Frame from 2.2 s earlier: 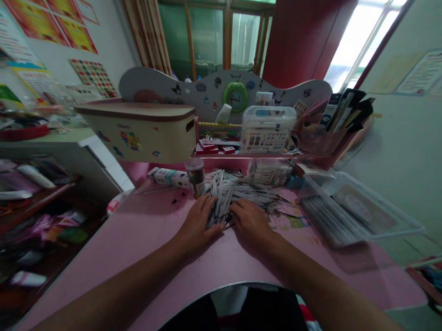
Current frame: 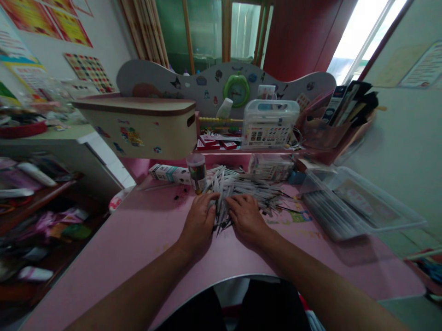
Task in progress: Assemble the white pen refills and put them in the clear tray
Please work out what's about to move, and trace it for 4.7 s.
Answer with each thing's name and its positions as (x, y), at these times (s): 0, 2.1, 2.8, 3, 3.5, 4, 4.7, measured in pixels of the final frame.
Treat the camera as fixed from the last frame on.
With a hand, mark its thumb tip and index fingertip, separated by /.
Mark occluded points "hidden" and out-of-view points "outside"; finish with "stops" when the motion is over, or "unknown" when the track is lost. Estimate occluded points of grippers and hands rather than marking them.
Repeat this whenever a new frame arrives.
white pen: hidden (213, 202) (214, 192) (211, 196) (216, 202) (218, 202) (222, 205)
left hand: (214, 206)/(221, 197) (211, 206)/(218, 202) (210, 202)/(216, 199) (211, 202)/(216, 200) (212, 207)/(219, 203) (213, 208)/(220, 204) (216, 210)/(222, 208)

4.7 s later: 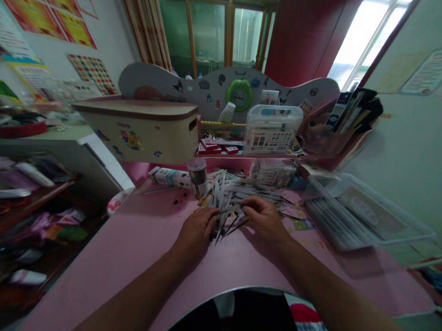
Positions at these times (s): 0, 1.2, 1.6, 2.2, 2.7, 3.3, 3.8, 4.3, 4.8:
white pen: (222, 211) (225, 213) (225, 215) (225, 214) (225, 214) (225, 214) (205, 200) (189, 193) (194, 197)
left hand: (217, 216)/(223, 214) (217, 218)/(224, 216) (218, 218)/(224, 216) (217, 218)/(224, 215) (217, 218)/(225, 216) (217, 218)/(224, 216) (206, 206)/(211, 203) (203, 199)/(201, 199) (207, 201)/(205, 201)

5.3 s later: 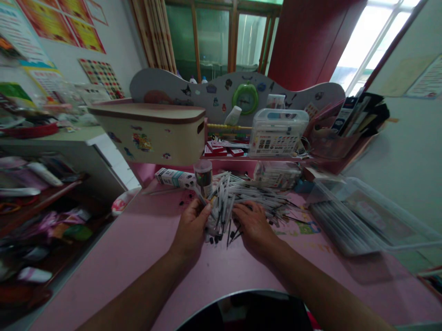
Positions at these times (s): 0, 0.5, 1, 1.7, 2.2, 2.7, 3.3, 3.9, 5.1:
white pen: (202, 199) (203, 200) (205, 210) (212, 212) (213, 213) (214, 215) (214, 215) (279, 179) hidden
left hand: (215, 204)/(212, 204) (216, 205)/(213, 205) (218, 209)/(212, 208) (222, 211)/(221, 209) (226, 212)/(224, 212) (227, 214)/(225, 214) (229, 214)/(225, 214) (221, 215)/(218, 202) unknown
right hand: (238, 219)/(229, 212) (234, 221)/(231, 218) (245, 215)/(240, 215) (238, 217)/(239, 212) (237, 222)/(232, 226) (236, 222)/(237, 232) (237, 221)/(236, 229) (295, 199)/(288, 200) (333, 209)/(334, 210)

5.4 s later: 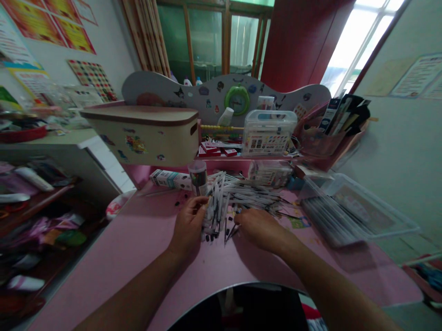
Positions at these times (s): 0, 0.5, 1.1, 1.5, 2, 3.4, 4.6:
left hand: (207, 204)/(210, 201) (207, 209)/(214, 207) (221, 220)/(224, 206) (210, 206)/(209, 203) unknown
right hand: (245, 224)/(238, 229) (230, 216)/(222, 212) (228, 215)/(218, 203) (238, 209)/(228, 206) (229, 223)/(225, 226) (253, 199)/(249, 198) (242, 210)/(230, 194)

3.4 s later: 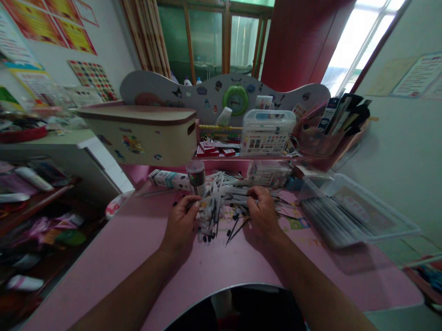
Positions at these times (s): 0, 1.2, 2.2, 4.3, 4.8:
left hand: (203, 202)/(201, 200) (212, 210)/(217, 205) (211, 209)/(212, 205) (210, 215)/(217, 211) (210, 215)/(218, 212)
right hand: (251, 199)/(247, 199) (240, 210)/(228, 194) (234, 210)/(236, 206) (237, 204)/(239, 204) unknown

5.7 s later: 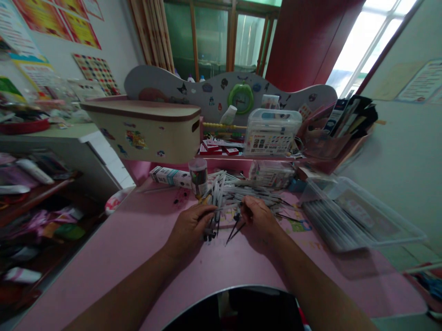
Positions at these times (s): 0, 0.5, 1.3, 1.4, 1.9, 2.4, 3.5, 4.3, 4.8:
white pen: (220, 209) (220, 210) (221, 211) (221, 211) (221, 212) (220, 211) (220, 211) (198, 196) (156, 192)
right hand: (243, 197)/(244, 213) (237, 203)/(242, 214) (239, 207)/(239, 201) (239, 203)/(241, 209) (241, 205)/(239, 204) (241, 205)/(240, 201) (241, 210)/(242, 207) (255, 197)/(258, 196) (255, 199)/(257, 196)

